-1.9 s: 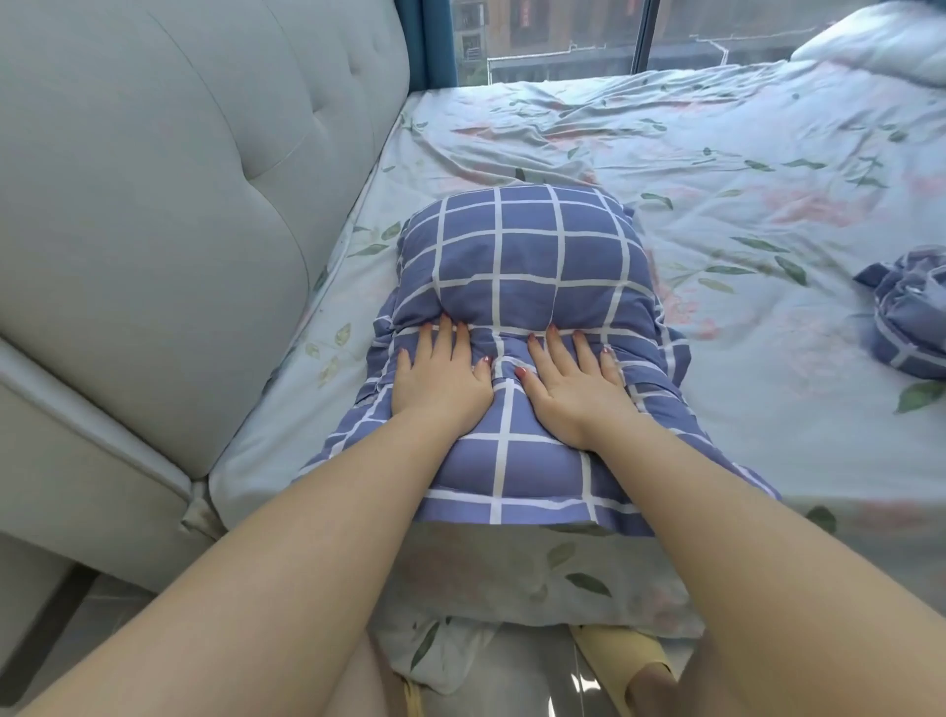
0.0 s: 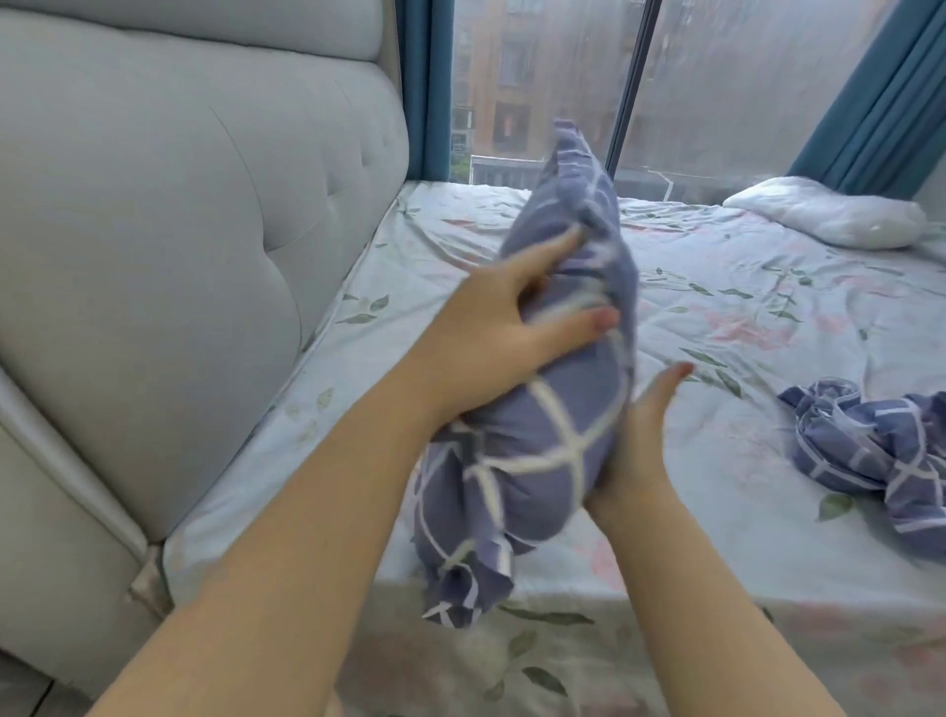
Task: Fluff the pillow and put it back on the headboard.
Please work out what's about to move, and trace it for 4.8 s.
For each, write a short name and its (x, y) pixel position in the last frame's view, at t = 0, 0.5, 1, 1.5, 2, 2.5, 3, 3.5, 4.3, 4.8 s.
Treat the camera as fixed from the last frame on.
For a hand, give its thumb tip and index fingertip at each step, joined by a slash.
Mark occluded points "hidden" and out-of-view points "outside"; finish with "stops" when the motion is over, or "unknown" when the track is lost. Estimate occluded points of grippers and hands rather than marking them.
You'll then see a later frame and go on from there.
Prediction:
purple checked pillow: (544, 362) (655, 448) (548, 375) (493, 398) (495, 395) (495, 394) (499, 395) (501, 391) (496, 381) (492, 382)
left hand: (601, 312)/(587, 249) (506, 406)/(505, 463) (426, 299)/(426, 306) (408, 397)/(371, 430) (413, 437)/(393, 433) (393, 424)/(399, 444) (412, 425)/(394, 441) (407, 430)/(396, 427) (442, 435)/(448, 418) (439, 466)/(447, 474)

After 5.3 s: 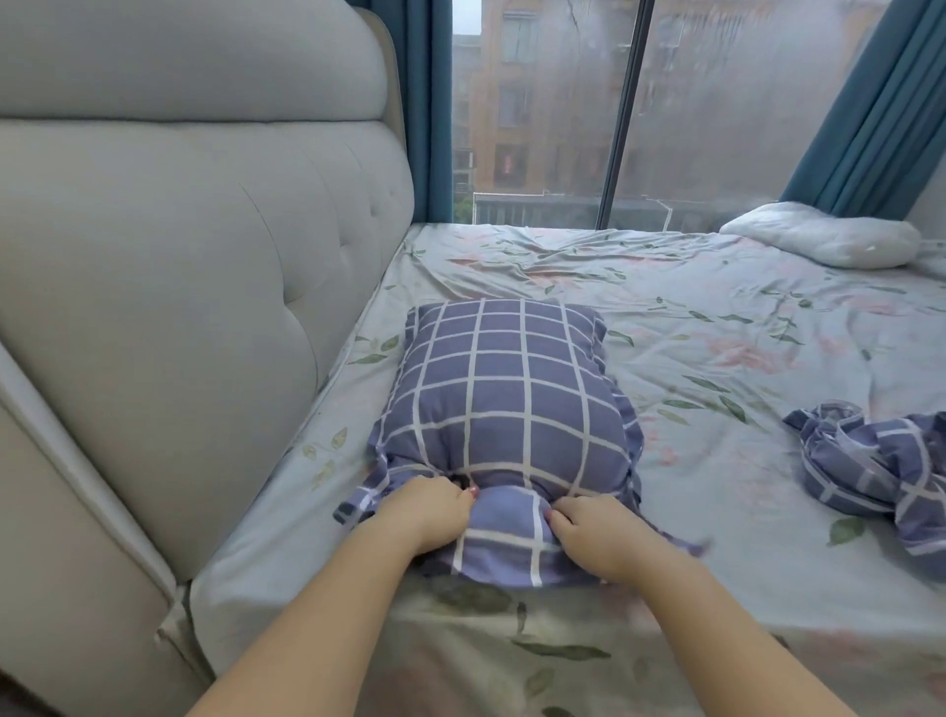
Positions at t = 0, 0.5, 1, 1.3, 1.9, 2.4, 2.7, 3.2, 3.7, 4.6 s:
left hand: (461, 481)/(452, 493) (476, 441)/(475, 477) (472, 481)/(482, 483) (472, 484)/(482, 480) (482, 483)/(491, 474) (483, 477)/(481, 478) (476, 467)/(483, 465) (489, 446)/(482, 472) (505, 462)/(496, 471) (451, 498)/(455, 537)
right hand: (548, 505)/(558, 530) (553, 468)/(564, 484) (528, 492)/(533, 515) (526, 495)/(513, 493) (522, 499)/(512, 485) (524, 499)/(521, 509) (523, 493)/(519, 504) (518, 497)/(513, 494) (526, 501)/(518, 510) (542, 547)/(522, 552)

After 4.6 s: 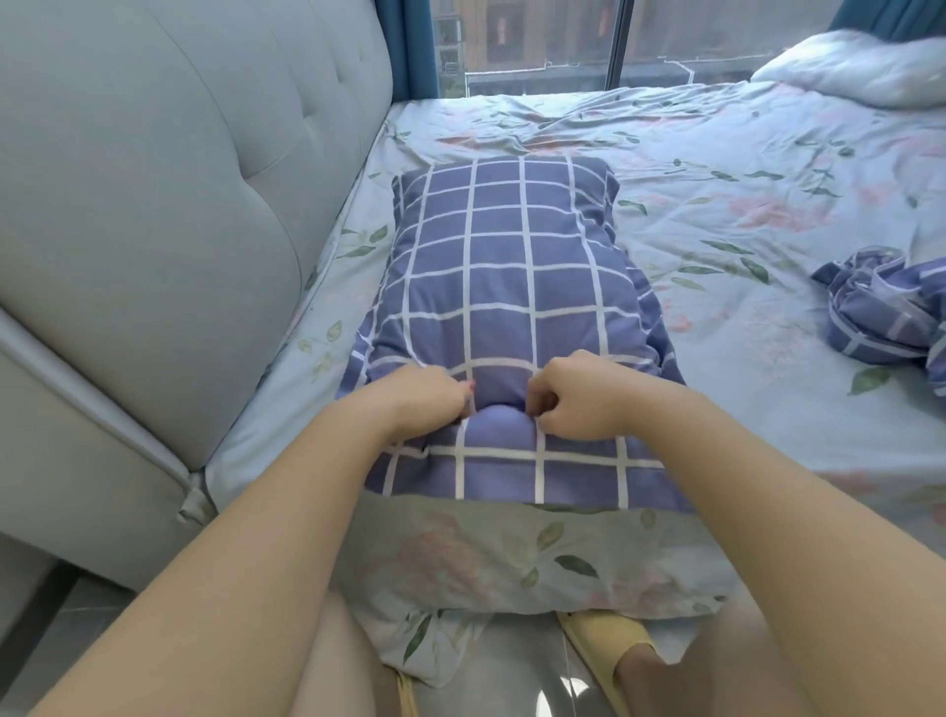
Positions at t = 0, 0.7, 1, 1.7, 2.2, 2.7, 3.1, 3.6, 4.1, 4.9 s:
left hand: (451, 375)/(458, 412) (385, 366)/(382, 403) (389, 369)/(406, 412) (414, 378)/(414, 403) (440, 380)/(424, 402) (514, 345)/(515, 384) (554, 369)/(522, 409) (546, 378)/(541, 392) (531, 363)/(538, 381) (493, 358)/(476, 453)
right hand: (547, 413)/(527, 421) (516, 393)/(490, 394) (474, 390)/(459, 400) (504, 416)/(487, 431) (503, 418)/(481, 421) (599, 374)/(567, 398) (587, 419)/(566, 438) (621, 415)/(580, 435) (631, 415)/(609, 434) (645, 327)/(646, 343)

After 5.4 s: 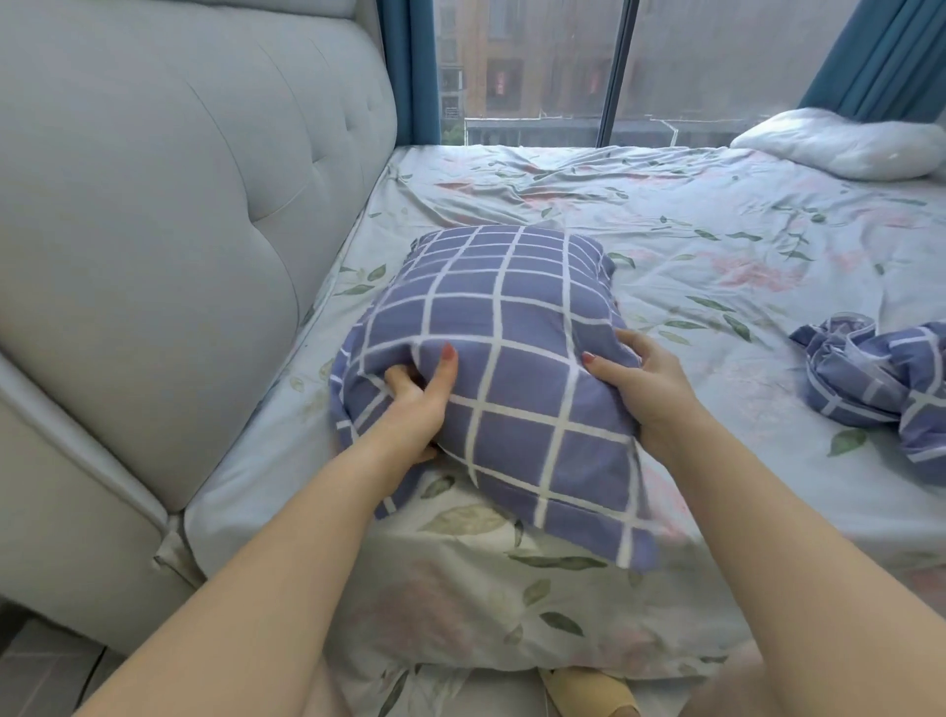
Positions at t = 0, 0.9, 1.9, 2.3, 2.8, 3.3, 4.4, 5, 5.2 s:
purple checked pillow: (495, 340) (526, 343) (581, 370) (575, 370) (577, 372) (577, 373) (567, 369) (576, 367) (582, 359)
left hand: (450, 329)/(409, 346) (419, 350)/(359, 367) (479, 353)/(483, 352) (495, 384)/(485, 407) (497, 374)/(490, 409) (497, 374)/(486, 414) (439, 383)/(450, 389) (427, 353)/(433, 376) (442, 371)/(442, 391)
right hand: (578, 361)/(591, 335) (623, 347)/(624, 363) (572, 372)/(557, 362) (563, 408)/(551, 402) (572, 382)/(562, 410) (555, 374)/(565, 410) (495, 415)/(498, 408) (490, 383)/(493, 384) (503, 393)/(501, 397)

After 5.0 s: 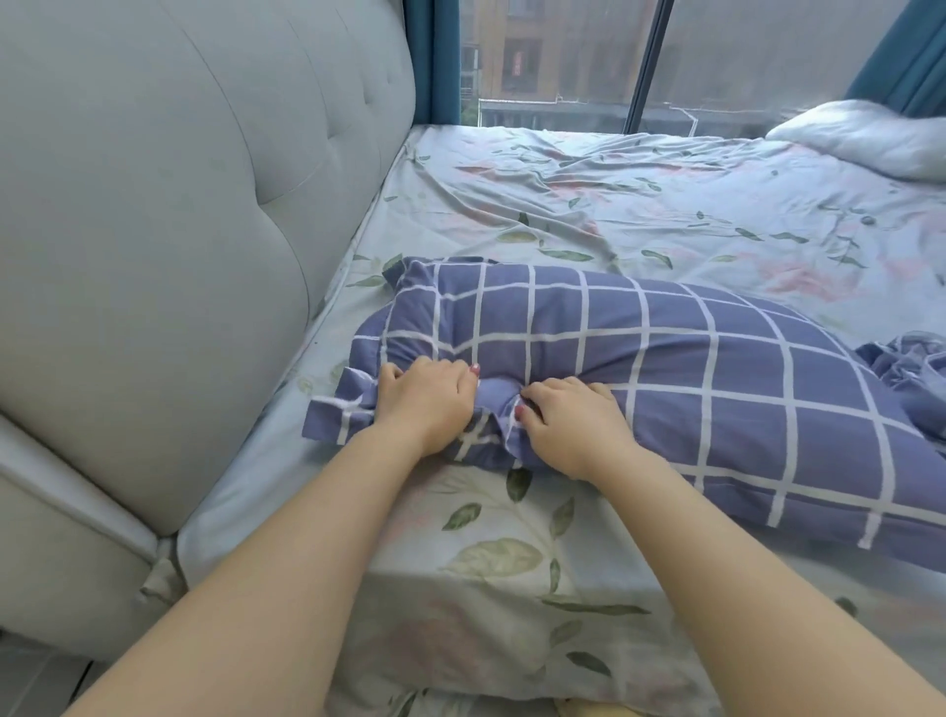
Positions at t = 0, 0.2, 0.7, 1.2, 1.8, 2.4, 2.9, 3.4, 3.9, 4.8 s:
purple checked pillow: (621, 384) (628, 376) (633, 378) (625, 385) (632, 347) (613, 367) (590, 348) (574, 351) (578, 359) (568, 350)
left hand: (452, 361)/(457, 385) (468, 382)/(467, 403) (477, 375)/(462, 403) (493, 409)/(502, 476) (561, 301)/(524, 290) (570, 405)/(536, 441) (487, 333)/(456, 354) (448, 398)/(438, 409) (448, 402)/(413, 423) (527, 419)/(509, 432)
right hand: (522, 398)/(523, 397) (537, 410)/(532, 413) (538, 402)/(529, 406) (678, 364)/(729, 338) (765, 363)/(806, 358) (807, 365)/(805, 401) (675, 385)/(690, 392) (620, 423)/(601, 425) (577, 417)/(590, 466) (566, 449)/(575, 462)

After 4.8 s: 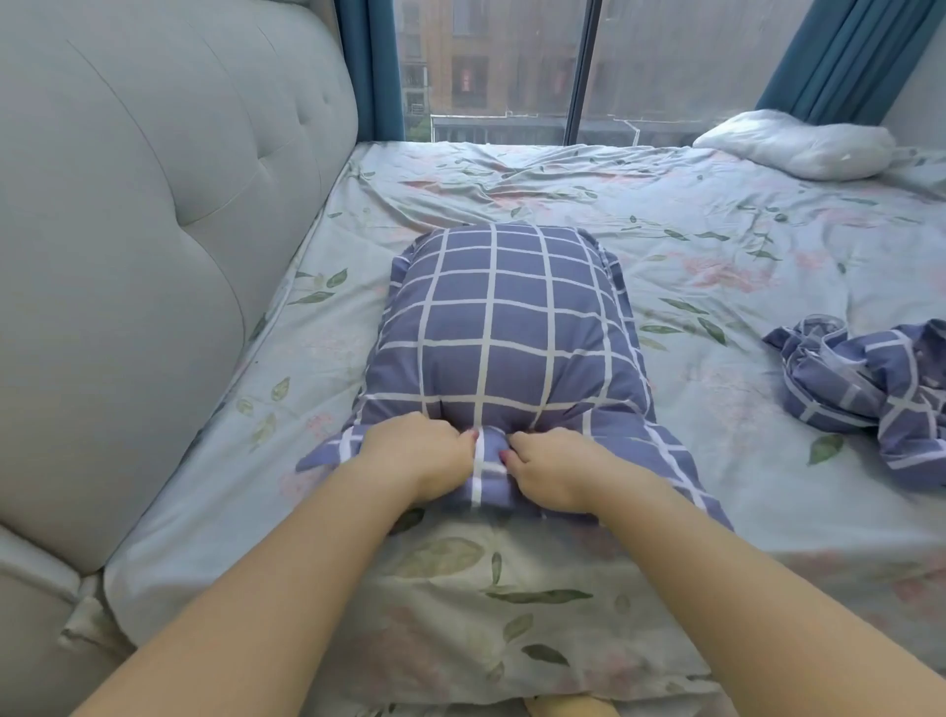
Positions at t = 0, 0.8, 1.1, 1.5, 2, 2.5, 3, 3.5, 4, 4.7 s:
left hand: (466, 421)/(453, 436) (471, 389)/(457, 397) (458, 429)/(436, 448) (507, 430)/(467, 406) (446, 446)/(460, 417) (460, 436)/(478, 423) (479, 459)/(484, 452) (401, 415)/(422, 402) (446, 403)/(432, 364) (458, 431)/(442, 384)
right hand: (505, 447)/(517, 459) (513, 430)/(508, 414) (536, 474)/(531, 488) (509, 428)/(501, 421) (563, 455)/(519, 446) (503, 443)/(488, 448) (533, 468)/(493, 463) (570, 405)/(560, 380) (513, 404)/(534, 356) (517, 430)/(540, 379)

